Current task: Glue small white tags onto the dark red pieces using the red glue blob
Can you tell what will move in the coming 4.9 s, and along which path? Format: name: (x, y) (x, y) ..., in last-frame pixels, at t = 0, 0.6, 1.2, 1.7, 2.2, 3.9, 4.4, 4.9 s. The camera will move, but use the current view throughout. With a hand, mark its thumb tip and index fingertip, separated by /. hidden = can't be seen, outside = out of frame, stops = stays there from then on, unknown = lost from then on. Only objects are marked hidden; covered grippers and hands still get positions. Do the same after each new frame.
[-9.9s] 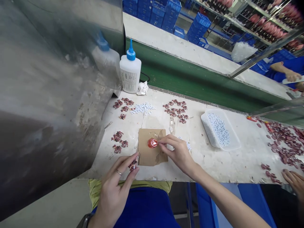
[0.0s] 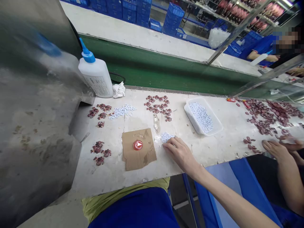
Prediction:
dark red crab-shaped piece: hidden hidden (115, 179) (113, 171) (127, 175) hidden hidden hidden
small white tag: hidden (162, 145) (144, 147) (141, 144) (132, 170) hidden hidden hidden
small white tag: hidden hidden hidden hidden hidden (159, 146) (154, 148) (144, 145)
right hand: (167, 146)/(163, 148) (165, 146)/(163, 148) (147, 148)/(146, 148) (146, 146)/(143, 147) (137, 173)/(133, 173) (163, 147)/(159, 149) (156, 148)/(156, 149) (147, 145)/(146, 146)

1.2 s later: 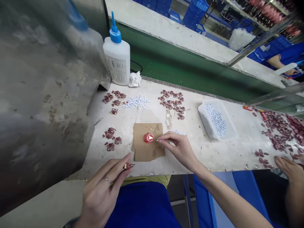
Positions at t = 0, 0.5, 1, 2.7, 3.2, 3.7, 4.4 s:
dark red crab-shaped piece: (128, 166) (125, 158) (141, 164) hidden hidden hidden hidden
small white tag: (156, 140) (153, 137) (148, 161) hidden hidden hidden hidden
dark red crab-shaped piece: hidden hidden hidden hidden hidden (104, 179) (126, 160)
small white tag: hidden hidden hidden (169, 142) (166, 143) (156, 138) (153, 137)
left hand: (127, 168)/(133, 155) (126, 162)/(126, 156) (139, 165)/(142, 161) unknown
right hand: (159, 142)/(158, 142) (158, 139)/(154, 140) (152, 164)/(149, 163) (173, 144)/(168, 145) (168, 144)/(167, 144) (159, 139)/(158, 139) (158, 139)/(155, 140)

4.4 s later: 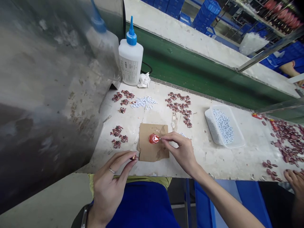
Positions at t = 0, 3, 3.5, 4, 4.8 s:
dark red crab-shaped piece: hidden hidden hidden (124, 177) (149, 167)
small white tag: hidden (173, 141) (159, 138) (161, 141) (154, 164)
right hand: (164, 140)/(161, 140) (177, 143)/(175, 145) (164, 140)/(160, 140) (166, 143)/(163, 144) (158, 170)/(151, 169)

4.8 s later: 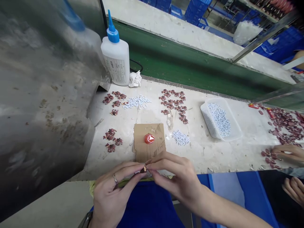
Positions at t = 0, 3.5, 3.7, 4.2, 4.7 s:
dark red crab-shaped piece: hidden (116, 178) (123, 173) (131, 167) (128, 166)
small white tag: hidden hidden hidden (172, 148) (157, 141)
left hand: (141, 173)/(144, 170) (117, 180)/(116, 175) (123, 174)/(124, 171) (129, 167)/(133, 163) (130, 168)/(131, 161)
right hand: (152, 173)/(143, 173) (180, 150)/(175, 148) (178, 153)/(171, 151) (173, 147)/(174, 151) (161, 141)/(157, 141)

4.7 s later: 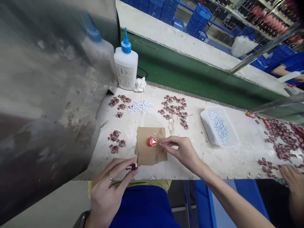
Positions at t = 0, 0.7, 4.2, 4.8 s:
small white tag: hidden hidden (169, 143) (156, 140)
right hand: (163, 144)/(160, 145) (161, 142)/(157, 144) (172, 145)/(169, 147) (160, 142)/(157, 143)

